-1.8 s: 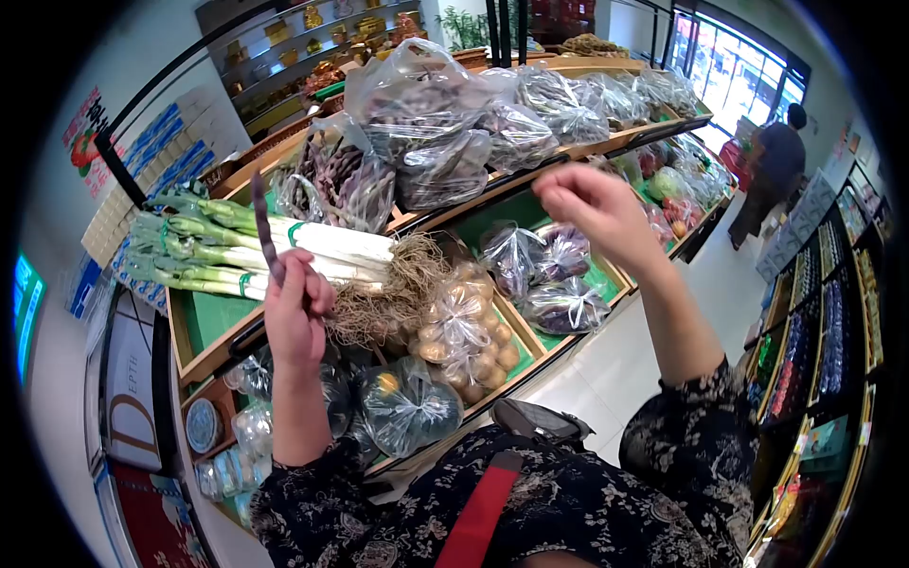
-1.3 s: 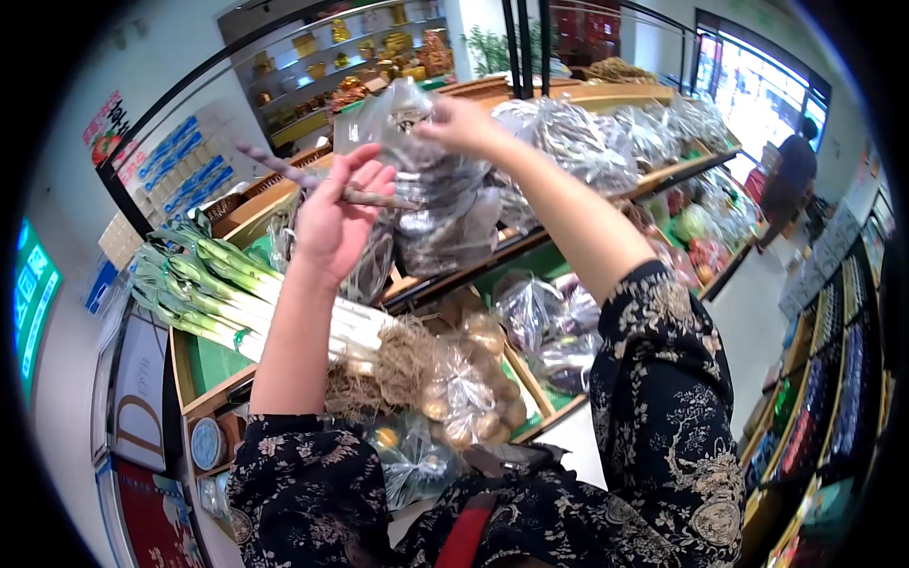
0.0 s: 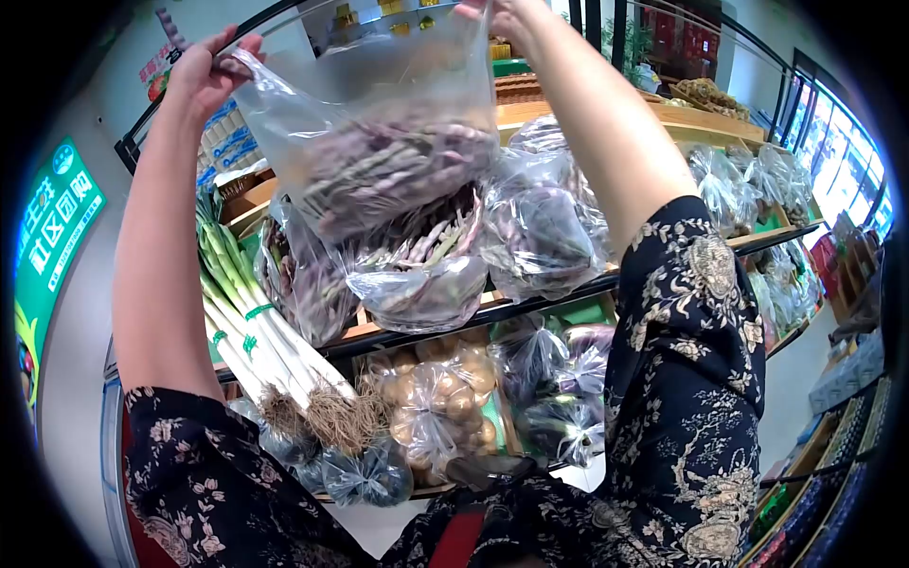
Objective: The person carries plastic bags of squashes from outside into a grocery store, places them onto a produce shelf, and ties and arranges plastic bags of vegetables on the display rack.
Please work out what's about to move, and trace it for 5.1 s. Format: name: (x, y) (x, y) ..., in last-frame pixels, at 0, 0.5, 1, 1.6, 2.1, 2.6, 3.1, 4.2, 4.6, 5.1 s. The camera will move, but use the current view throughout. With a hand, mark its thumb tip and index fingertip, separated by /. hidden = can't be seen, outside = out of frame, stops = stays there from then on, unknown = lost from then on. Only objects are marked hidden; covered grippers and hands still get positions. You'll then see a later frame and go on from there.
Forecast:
clear bag of purple beans: (391, 153) (444, 245) (575, 486) (594, 424) (596, 437) (572, 425) (574, 433) (588, 418) (592, 422) (603, 422)
single purple bean pod: (192, 47) hidden hidden (529, 410) (576, 395) hidden hidden hidden hidden hidden

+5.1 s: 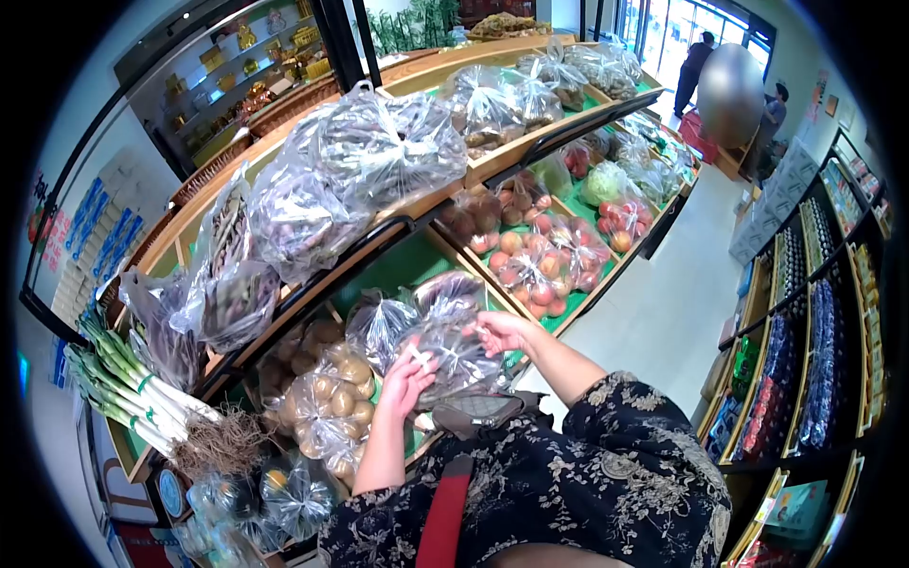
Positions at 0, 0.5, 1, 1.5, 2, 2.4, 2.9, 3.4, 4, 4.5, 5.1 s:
clear bag of purple beans: (454, 358) (466, 371) (450, 362) (428, 362) (422, 369) (461, 343) (512, 324) (484, 329) stops
clear bag of purple beans: (234, 284) (234, 284) (234, 284) (234, 284) (234, 284) (234, 284) (234, 284) (234, 284) (230, 276) (215, 277) (220, 285)
left hand: (417, 360)/(415, 340) (445, 361)/(443, 361) (404, 339)/(401, 355) (405, 341)/(406, 344) (308, 384)/(303, 376) (307, 419)/(307, 414) (357, 399)/(358, 396) (199, 321)/(171, 292) (187, 298)/(187, 300) (167, 253)/(166, 261) (166, 264)/(175, 260)
right hand: (476, 322)/(463, 332) (447, 343)/(448, 350) (463, 319)/(473, 326) (438, 362)/(434, 326) (438, 351)/(444, 350) (493, 312)/(491, 321) (527, 322)/(530, 327) (429, 237)/(435, 234) (196, 181)/(209, 179) (170, 190)/(179, 197) (171, 235)/(171, 239)

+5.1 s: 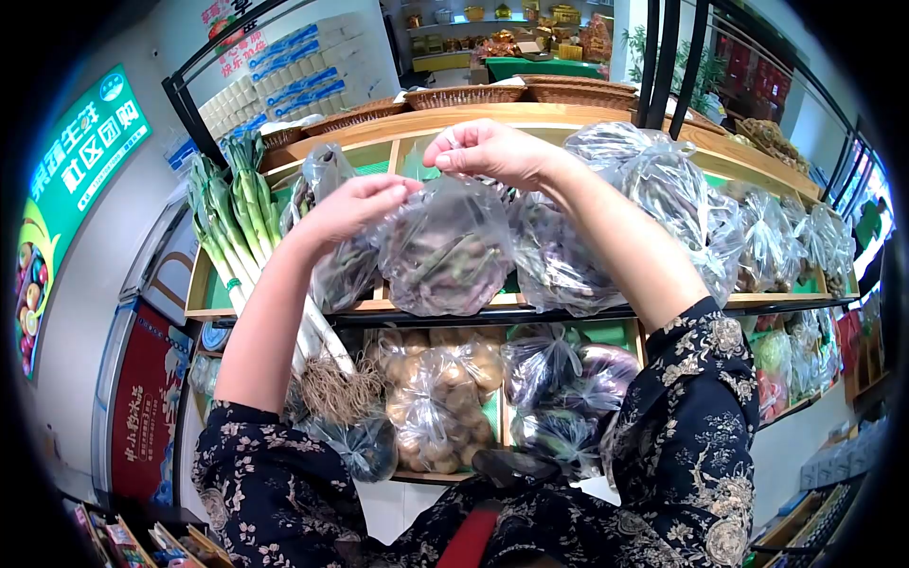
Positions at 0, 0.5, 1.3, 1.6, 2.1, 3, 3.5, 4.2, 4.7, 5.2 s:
clear bag of purple beans: (445, 244) (444, 241) (444, 241) (442, 239) (443, 236) (460, 239) (460, 243) (454, 232) (460, 241) (465, 234)
left hand: (410, 193)/(416, 188) (399, 111)/(374, 121) (459, 119)/(447, 133) (435, 107)/(448, 109) (420, 124)/(420, 121) (426, 145)/(432, 137) (450, 127)/(429, 112) (407, 167)/(407, 171) (452, 172)/(449, 185) (408, 183)/(410, 194)
right hand: (438, 165)/(429, 165) (457, 132)/(436, 138) (452, 139)/(482, 109) (483, 109)/(480, 120) (433, 112)/(460, 127) (479, 104)/(481, 117) (477, 113)/(455, 119) (501, 144)/(503, 137) (490, 131)/(488, 131) (464, 102)/(465, 102)

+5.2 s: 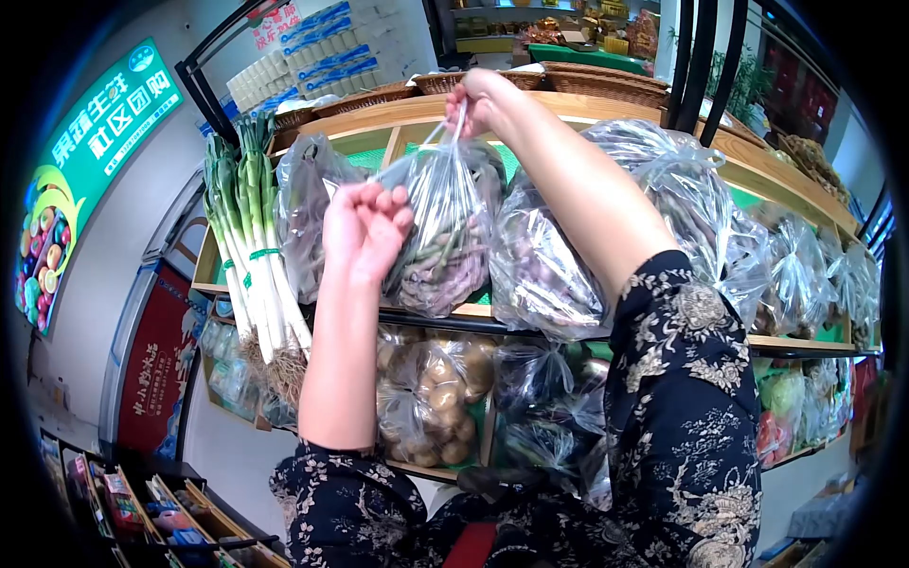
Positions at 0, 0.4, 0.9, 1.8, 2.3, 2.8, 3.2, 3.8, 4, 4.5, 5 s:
clear bag of purple beans: (598, 471) (598, 471) (598, 471) (598, 471) (598, 471) (617, 478) (619, 469) (539, 353) (437, 198) (428, 189) (341, 195)
clear bag of purple beans: (440, 239) (446, 240) (434, 238) (435, 238) (435, 230) (447, 231) (440, 223) (410, 230) (392, 272) stops
bundle of leeks with green band: (268, 270) (268, 270) (268, 270) (268, 270) (268, 270) (268, 270) (268, 270) (268, 270) (268, 270) (263, 277) (241, 305)
left hand: (365, 188)/(364, 200) (349, 233)/(349, 211) (399, 152)/(386, 132) (386, 203)/(380, 210) (447, 315)/(443, 270) (456, 315)/(459, 278) (448, 317)/(448, 279) (404, 333)/(404, 298) (281, 345)/(273, 322) (316, 369)/(313, 360) (292, 410)/(290, 403)
right hand: (456, 91)/(454, 92) (482, 116)/(476, 117) (426, 107)/(427, 121) (471, 145)/(489, 140) (541, 333)/(533, 319) (605, 482)/(646, 480) (631, 475)/(634, 478) (664, 193)/(624, 203) (433, 53)/(452, 64) (416, 134)/(447, 129) (241, 241)/(234, 195)

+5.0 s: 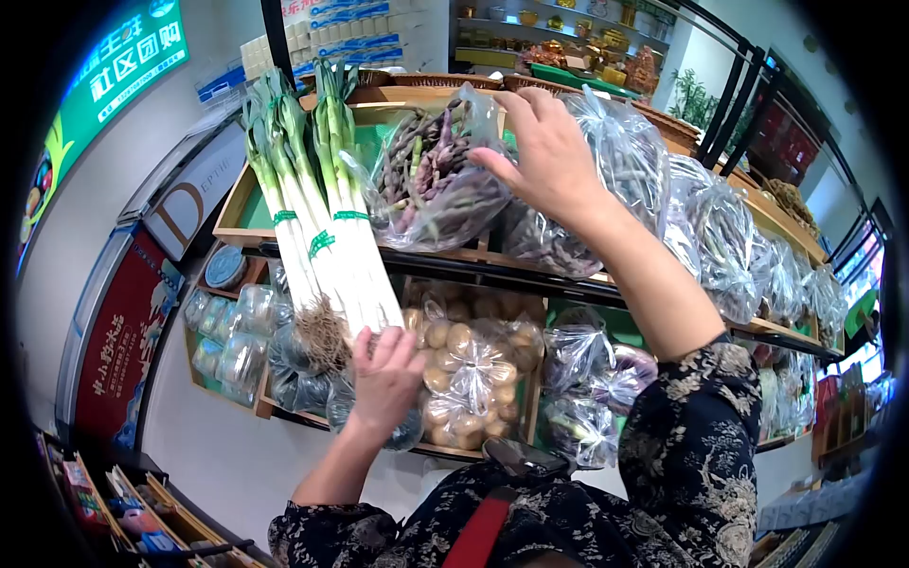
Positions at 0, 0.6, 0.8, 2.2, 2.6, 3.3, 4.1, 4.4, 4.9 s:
clear bag of purple beans: (438, 173) (442, 172) (441, 169) (414, 170) (424, 188) (431, 189) (442, 189) (437, 182) (429, 186)
left hand: (421, 367)/(422, 358) (374, 140)/(371, 154) (382, 54)/(386, 69) (333, 62)/(366, 65) (470, 98)/(459, 132) (447, 95)/(449, 99) (424, 110)/(435, 113) (388, 95)/(392, 99) (373, 124)/(372, 136)
right hand: (484, 149)/(508, 102) (513, 68)/(504, 78) (557, 75)/(547, 75) (475, 71)/(464, 66) (439, 108)/(433, 118) (456, 121)/(461, 127) (501, 110)/(510, 122) (477, 105)/(482, 116) (505, 108)/(503, 108)

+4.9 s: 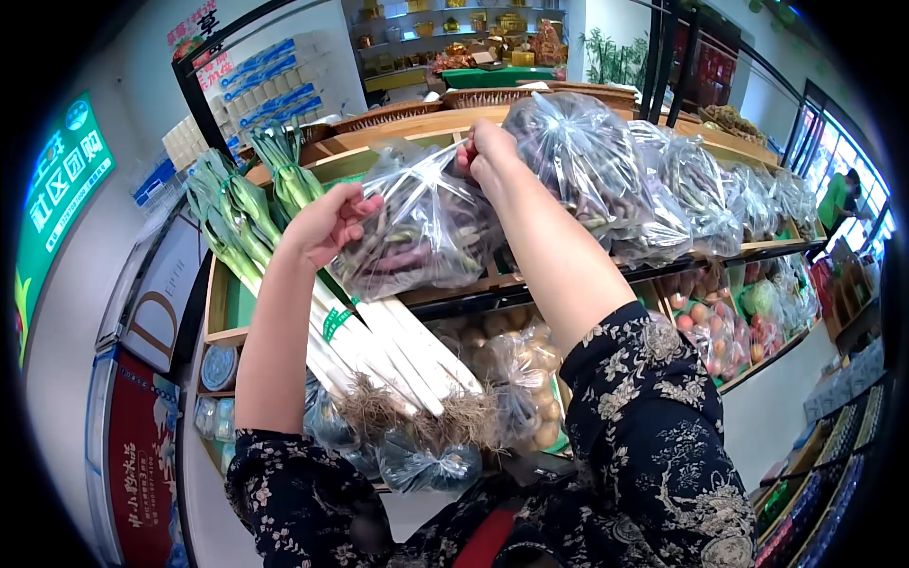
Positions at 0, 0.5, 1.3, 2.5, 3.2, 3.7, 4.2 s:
clear bag of purple beans: (419, 227) (430, 217) (425, 227) (427, 235) (421, 229) (426, 251) (442, 286)
left hand: (357, 181)/(361, 194) (364, 159)/(363, 146) (362, 149)/(368, 153) (416, 183)/(417, 170) (337, 176)/(344, 177) (407, 277)/(412, 239) (367, 470)/(362, 457)
right hand: (473, 130)/(471, 130) (483, 124)/(477, 122) (445, 94)/(438, 91) (392, 169)/(403, 175) (458, 154)/(470, 155) (453, 229)/(441, 199) (636, 403)/(629, 398)

